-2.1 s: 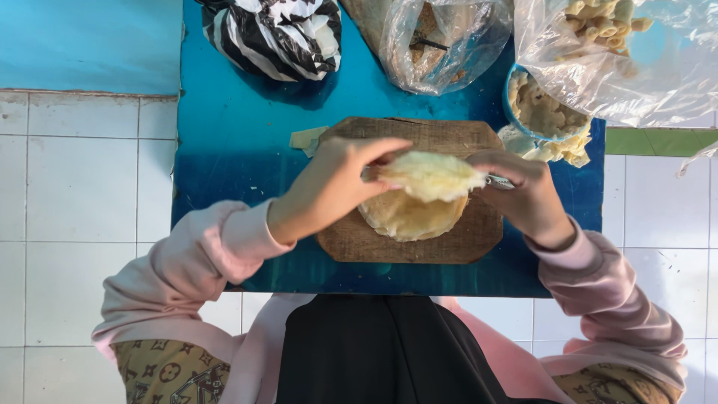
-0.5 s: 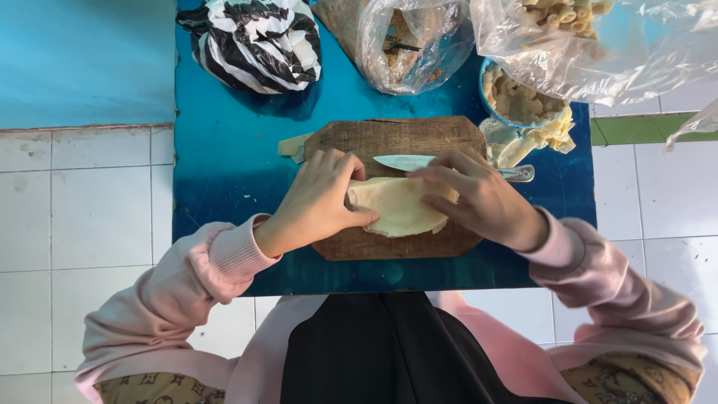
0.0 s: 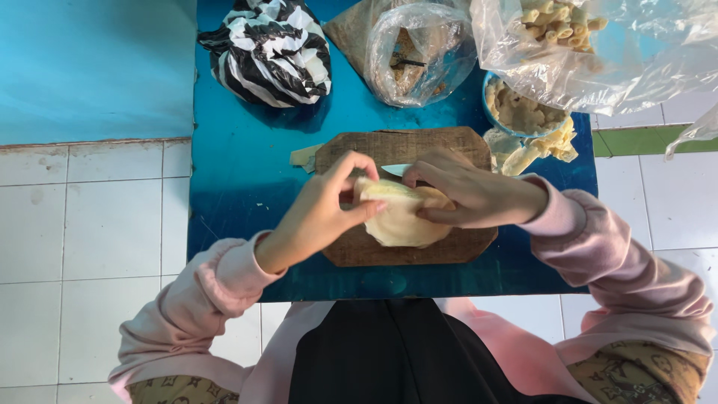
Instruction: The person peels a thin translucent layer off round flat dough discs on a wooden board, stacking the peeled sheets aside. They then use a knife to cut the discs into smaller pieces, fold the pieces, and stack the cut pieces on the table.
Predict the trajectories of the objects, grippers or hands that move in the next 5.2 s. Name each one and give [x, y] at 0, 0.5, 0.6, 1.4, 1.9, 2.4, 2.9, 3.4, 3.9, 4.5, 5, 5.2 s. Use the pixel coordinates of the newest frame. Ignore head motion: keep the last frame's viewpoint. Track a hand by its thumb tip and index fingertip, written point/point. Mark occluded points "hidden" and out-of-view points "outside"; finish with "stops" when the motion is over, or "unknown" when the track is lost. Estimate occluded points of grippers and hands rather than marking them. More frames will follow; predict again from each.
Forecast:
metal kitchen knife: [397, 169] [397, 169] [397, 169] [397, 169] [458, 171] [440, 198] [406, 181] [405, 171] [404, 159] [408, 165] [401, 169] [398, 171]
folded stack of dough sheets: [404, 213] [374, 191] [375, 191] [373, 184] [374, 184] [367, 191] [369, 184] [375, 176] [371, 162] [380, 161] [378, 169] [378, 168]
left hand: [385, 208]/[373, 176] [385, 151]/[381, 122] [389, 151]/[383, 122] [381, 145]/[377, 121] [375, 192]/[370, 159] [376, 214]/[369, 139] [374, 216]/[363, 128] [377, 211]/[372, 156] [375, 205]/[363, 107] [388, 204]/[387, 143] [382, 202]/[384, 153] [381, 202]/[384, 153]
right hand: [422, 216]/[410, 187] [394, 213]/[390, 180] [397, 214]/[394, 181] [462, 205]/[455, 173] [483, 186]/[485, 163] [461, 209]/[466, 194] [431, 194]/[434, 174] [438, 192]/[440, 174] [440, 186]/[437, 166] [456, 194]/[443, 178] [445, 193]/[436, 179] [440, 191]/[430, 179]

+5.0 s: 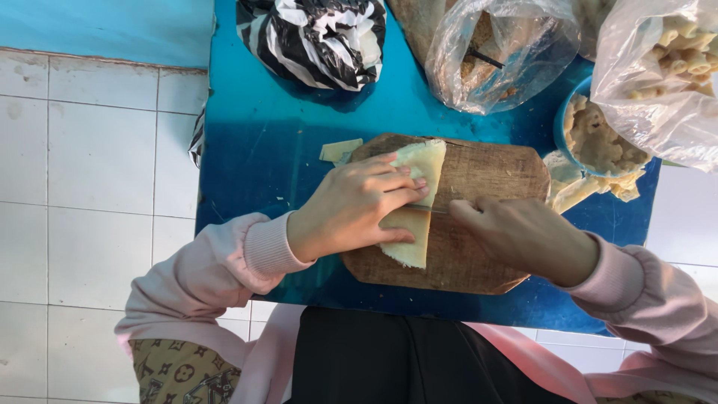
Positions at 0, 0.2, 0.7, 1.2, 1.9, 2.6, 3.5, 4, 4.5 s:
metal kitchen knife: [440, 210] [435, 211] [419, 209] [408, 205] [427, 208] [420, 209] [443, 223] [492, 250] [552, 275]
folded stack of dough sheets: [413, 203] [413, 202] [409, 201] [405, 199] [407, 200] [405, 196] [408, 189] [407, 193] [402, 196]
fan-shaped stack of dough sheets: hidden hidden hidden hidden hidden hidden [396, 240] [394, 248] [388, 252]
left hand: [410, 240]/[424, 188] [410, 239]/[423, 187] [403, 239]/[419, 191] [402, 239]/[419, 193] [404, 238]/[419, 193] [405, 238]/[421, 193] [402, 242]/[413, 200] [403, 254]/[412, 208] [403, 215]/[415, 140]
right hand: [476, 230]/[469, 213] [471, 227]/[463, 212] [455, 226]/[452, 212] [446, 224]/[426, 199] [466, 228]/[448, 210] [455, 227]/[443, 209] [480, 240]/[466, 223] [531, 277]/[519, 257] [535, 298]/[568, 293]

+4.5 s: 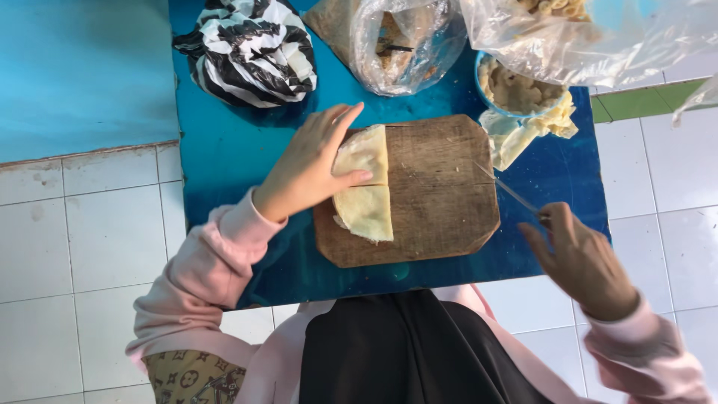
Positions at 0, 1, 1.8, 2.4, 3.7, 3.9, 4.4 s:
wooden cutting board: [406, 191] [348, 195] [337, 184] [337, 184] [331, 188] [327, 194] [274, 71]
metal kitchen knife: [527, 204] [420, 156] [352, 177] [365, 193] [405, 154] [402, 154] [358, 0]
folded stack of dough sheets: [363, 158] [296, 212] [288, 209] [290, 202] [293, 216] [289, 225] [222, 109]
fan-shaped stack of dough sheets: [365, 212] [340, 240] [336, 223] [345, 227] [356, 232] [357, 237] [321, 112]
left hand: [370, 177]/[359, 105] [310, 221]/[265, 187] [292, 207]/[264, 185] [304, 200]/[274, 182] [284, 183]/[268, 178] [274, 190]/[260, 185] [185, 65]/[184, 74]
right hand: [519, 231]/[547, 217] [424, 184]/[443, 162] [353, 233]/[373, 195] [367, 243]/[384, 203] [387, 189]/[402, 177] [382, 189]/[390, 165] [339, 51]/[358, 40]

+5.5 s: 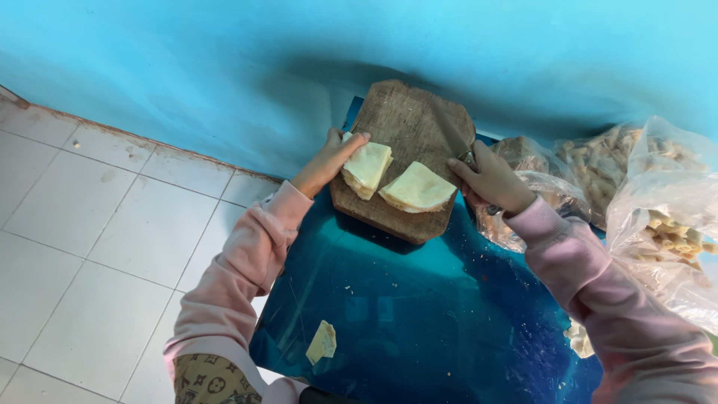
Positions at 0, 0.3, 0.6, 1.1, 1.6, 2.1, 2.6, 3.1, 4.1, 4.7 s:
metal kitchen knife: [462, 151] [441, 138] [415, 129] [410, 140] stops
fan-shaped stack of dough sheets: [417, 189] [416, 185] [418, 188] [410, 187] [418, 191] [416, 193] [406, 199] stops
thin bundle of dough wedges: hidden hidden hidden hidden [418, 179] [431, 174] [487, 242] [513, 362] [479, 357] [478, 354]
left hand: [371, 130]/[354, 136] [364, 135]/[345, 133] [373, 156]/[351, 123] [376, 195]/[381, 169] [387, 215]/[401, 199] [401, 220]/[412, 201] [468, 297]/[466, 259] [509, 350]/[525, 351] [470, 350]/[488, 355] [475, 375]/[490, 352]
right hand: [448, 159]/[465, 161] [439, 149]/[458, 137] [427, 148]/[433, 132] [418, 222]/[411, 192] [432, 181]/[433, 171] [445, 168]/[449, 158] [522, 249]/[511, 238] [539, 399]/[536, 376] [494, 382]/[495, 370] [489, 372]/[488, 362]

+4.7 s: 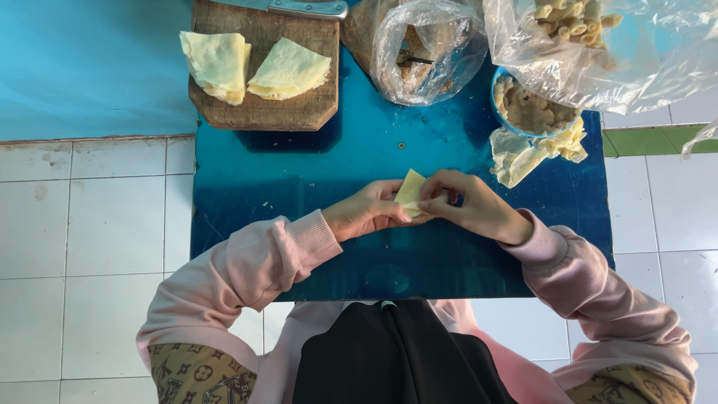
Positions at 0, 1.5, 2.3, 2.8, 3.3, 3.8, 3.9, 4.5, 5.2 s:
thin bundle of dough wedges: [412, 196] [431, 238] [398, 178] [406, 175] [407, 176] [399, 172] [399, 170] [396, 165] [399, 171]
left hand: [410, 215]/[427, 192] [413, 247]/[444, 231] [384, 161]/[414, 173] [394, 187]/[421, 173] [403, 189]/[421, 169] [405, 190]/[419, 168] [403, 188]/[419, 165] [400, 183]/[415, 164] [402, 189]/[418, 170]
right hand: [424, 208]/[423, 201] [419, 171]/[407, 150] [417, 199]/[410, 184] [424, 185]/[421, 173] [420, 167]/[418, 157] [414, 180]/[407, 160] [412, 178]/[406, 158] [406, 177]/[399, 158] [412, 177]/[406, 160]

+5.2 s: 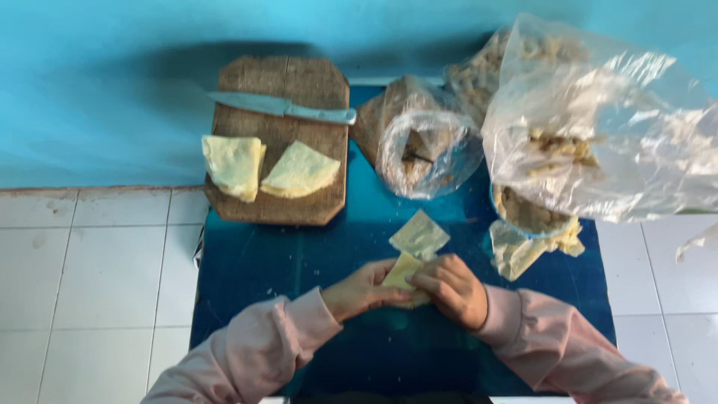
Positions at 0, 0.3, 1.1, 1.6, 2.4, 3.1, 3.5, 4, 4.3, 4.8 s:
thin bundle of dough wedges: [404, 276] [404, 278] [408, 293] [412, 298] [420, 325] [420, 323] [406, 274] [404, 286] [407, 282] [410, 285]
left hand: [407, 293]/[422, 268] [404, 294]/[420, 268] [416, 310]/[426, 287] [412, 320]/[426, 286] [412, 349]/[442, 311] [413, 348]/[443, 310] [391, 265]/[418, 257] [392, 267]/[415, 267] [396, 301]/[420, 269] [405, 286]/[422, 271]
right hand: [418, 287]/[412, 275] [419, 289]/[413, 276] [421, 301]/[417, 288] [423, 300]/[419, 288] [431, 269]/[422, 257] [436, 281]/[421, 266] [454, 263]/[442, 254] [422, 314]/[416, 300] [425, 299]/[422, 288] [415, 294]/[416, 280]

